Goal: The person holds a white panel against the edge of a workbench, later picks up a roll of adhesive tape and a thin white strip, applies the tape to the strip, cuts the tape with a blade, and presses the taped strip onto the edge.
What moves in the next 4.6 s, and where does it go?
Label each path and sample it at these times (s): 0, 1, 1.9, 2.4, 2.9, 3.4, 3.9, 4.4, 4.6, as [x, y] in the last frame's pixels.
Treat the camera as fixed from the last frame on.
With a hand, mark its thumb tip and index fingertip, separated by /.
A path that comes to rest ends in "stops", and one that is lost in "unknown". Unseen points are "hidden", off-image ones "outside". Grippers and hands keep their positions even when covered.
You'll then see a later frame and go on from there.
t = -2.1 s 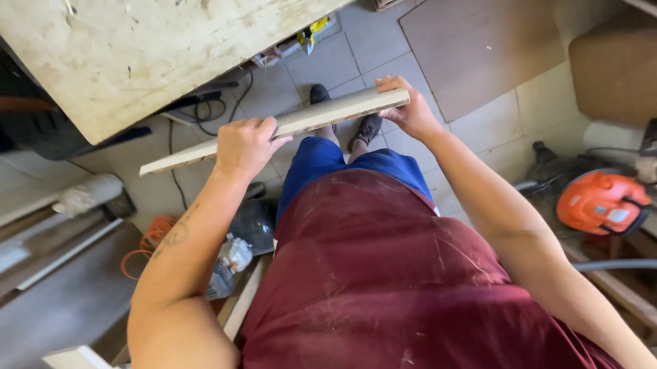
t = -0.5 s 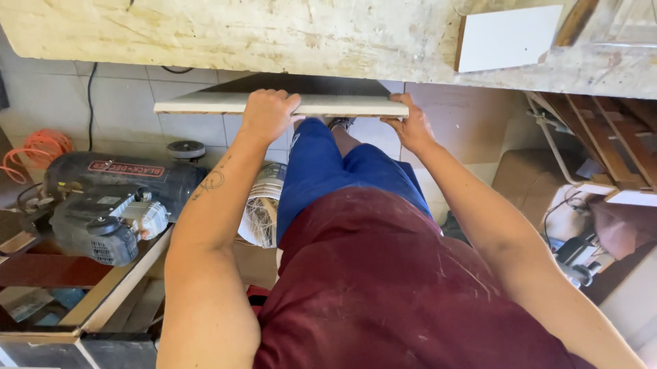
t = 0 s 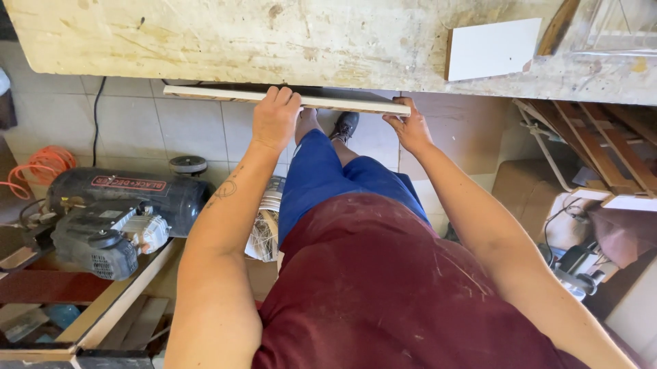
large white panel: [293, 96] [287, 91] [275, 85] [270, 89] [266, 87] stops
thin white strip: hidden hidden hidden outside [304, 95] [305, 96] [274, 95] stops
left hand: [295, 97]/[294, 104] [298, 88]/[298, 90] [288, 89]/[299, 83] [286, 92]/[298, 89] [300, 100]/[294, 89] [297, 93]/[291, 90] [199, 97]/[198, 94] [173, 92]/[172, 89] [174, 91]/[175, 88]
right hand: [382, 115]/[394, 102] [387, 102]/[402, 99] [428, 6]/[427, 9] outside [301, 98]/[288, 93] [318, 99]/[321, 95] [344, 99]/[349, 102] [377, 93]/[385, 97] [381, 99]/[386, 96]

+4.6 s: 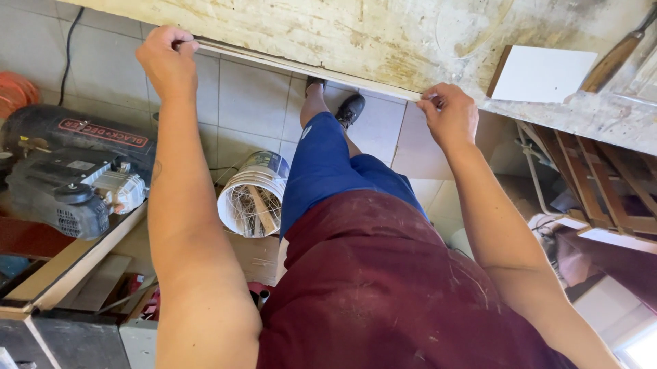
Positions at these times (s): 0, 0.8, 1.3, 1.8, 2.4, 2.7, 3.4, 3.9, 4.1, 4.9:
large white panel: [306, 68] [306, 68] [306, 68] [306, 68] [306, 68] [306, 68] [306, 68] [306, 68] [306, 68] [326, 74]
thin white strip: [308, 71] [308, 72] [311, 72] [314, 75] [320, 75] [322, 77] [321, 76] [323, 78] [323, 76] [328, 79]
left hand: [189, 45]/[191, 42] [186, 43]/[175, 38] [189, 41]/[174, 38] [189, 43]/[181, 39] [191, 43]/[183, 44] [190, 42]/[188, 45] [195, 46]/[188, 39] [197, 46]/[190, 41] [195, 45]/[189, 42] [196, 47]/[184, 44]
right hand: [419, 102]/[424, 100] [422, 107]/[438, 109] [427, 109]/[436, 109] [442, 106]/[441, 112] [445, 108]/[445, 111] stops

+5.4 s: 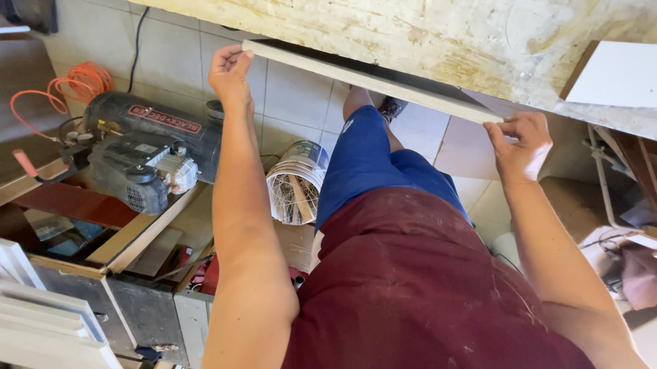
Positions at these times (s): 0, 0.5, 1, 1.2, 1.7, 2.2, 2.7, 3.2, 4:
large white panel: [374, 79] [376, 77] [377, 73] [374, 73] [371, 72] [363, 74] [362, 73] [364, 72] [356, 80]
thin white strip: [374, 84] [375, 80] [373, 76] [369, 77] [363, 76] [355, 78] [357, 76] [363, 77] [361, 85]
left hand: [250, 51]/[240, 48] [254, 50]/[238, 45] [257, 48]/[255, 46] [257, 49]/[256, 46] [256, 47]/[250, 48] [249, 49]/[244, 49] [250, 48]/[243, 48] [252, 48]/[246, 49] [257, 52]/[232, 47]
right hand: [485, 121]/[497, 127] [495, 118]/[497, 119] [496, 120]/[488, 117] [484, 114]/[488, 119] [482, 113]/[485, 120] [477, 117]/[481, 124] [447, 111]/[454, 109] [423, 93]/[423, 100] [411, 101]/[413, 109]

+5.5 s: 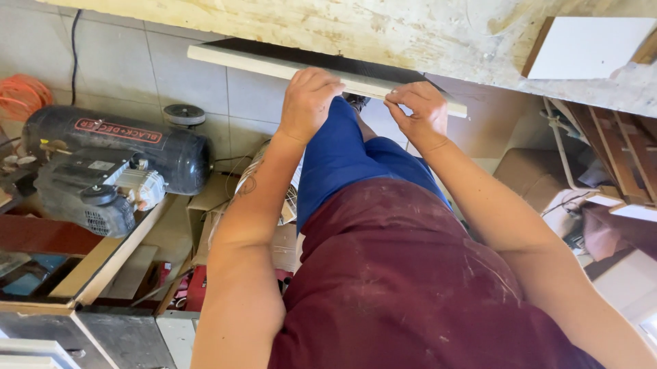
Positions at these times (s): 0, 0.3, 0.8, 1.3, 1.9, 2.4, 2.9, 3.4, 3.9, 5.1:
large white panel: [326, 74] [329, 72] [337, 72] [343, 71] [340, 70] [342, 70] [338, 72] stops
left hand: [336, 83]/[343, 87] [332, 82]/[343, 88] [338, 79]/[343, 87] [340, 79]/[343, 85] [341, 78]/[344, 86] [346, 79]/[347, 86] [347, 80]/[349, 90] [320, 78]/[328, 86] [261, 68]/[270, 70] [212, 57]/[198, 46]
right hand: [387, 95]/[389, 100] [417, 103]/[422, 108] [458, 110]/[460, 110] [462, 107]/[465, 110] [453, 105]/[457, 109] [453, 105]/[456, 109] [407, 96]/[408, 100] [400, 99]/[405, 104] [404, 98]/[407, 104] [405, 97]/[409, 102]

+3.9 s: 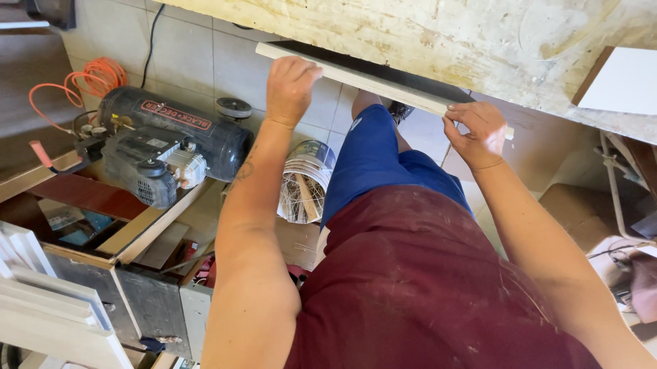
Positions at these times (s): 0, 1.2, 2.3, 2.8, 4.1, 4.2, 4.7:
large white panel: [382, 83] [382, 82] [384, 79] [384, 73] [398, 77] stops
thin white strip: [382, 89] [383, 88] [383, 83] [382, 76] [394, 80] stops
left hand: [313, 69]/[321, 72] [271, 55]/[261, 45] [266, 49]/[263, 48] [269, 44]/[266, 44] [268, 47]/[261, 42] stops
right hand: [444, 112]/[447, 118] [446, 111]/[449, 116] [447, 107]/[451, 112] [471, 101]/[471, 110] [517, 116]/[523, 119] [516, 116]/[526, 117] [518, 118]/[531, 118]

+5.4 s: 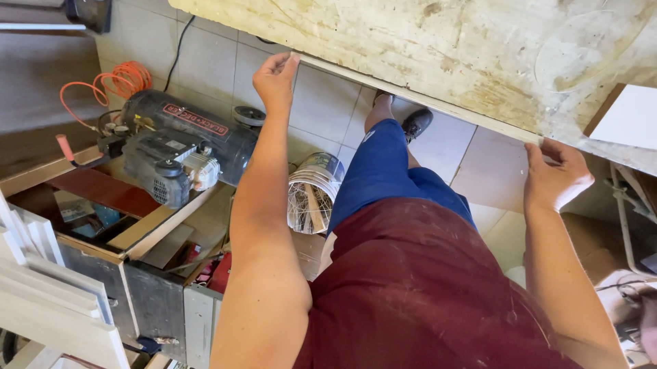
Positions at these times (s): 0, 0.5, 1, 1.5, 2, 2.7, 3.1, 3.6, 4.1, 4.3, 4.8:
thin white strip: [416, 98] [414, 98] [410, 98] [411, 98] [409, 97] [408, 96] [408, 97] [411, 98] [404, 84] [398, 79] [370, 138]
left hand: [296, 56]/[291, 56] [298, 56]/[289, 55] [297, 57]/[288, 54] [294, 59]/[296, 57] [289, 60]/[290, 58] [292, 58]/[290, 56] [292, 55]/[289, 55] [291, 55]/[290, 57] [408, 135]/[407, 115] [461, 177]/[461, 173] [362, 112]/[363, 110]
right hand: [532, 142]/[543, 141] [529, 145]/[537, 143] [525, 143]/[534, 140] [526, 144]/[530, 141] [525, 143]/[529, 142] [527, 138]/[529, 141] [526, 141]/[529, 140] [526, 142]/[529, 141] [502, 158]/[502, 164] [465, 181]/[474, 179] [422, 144]/[460, 103]

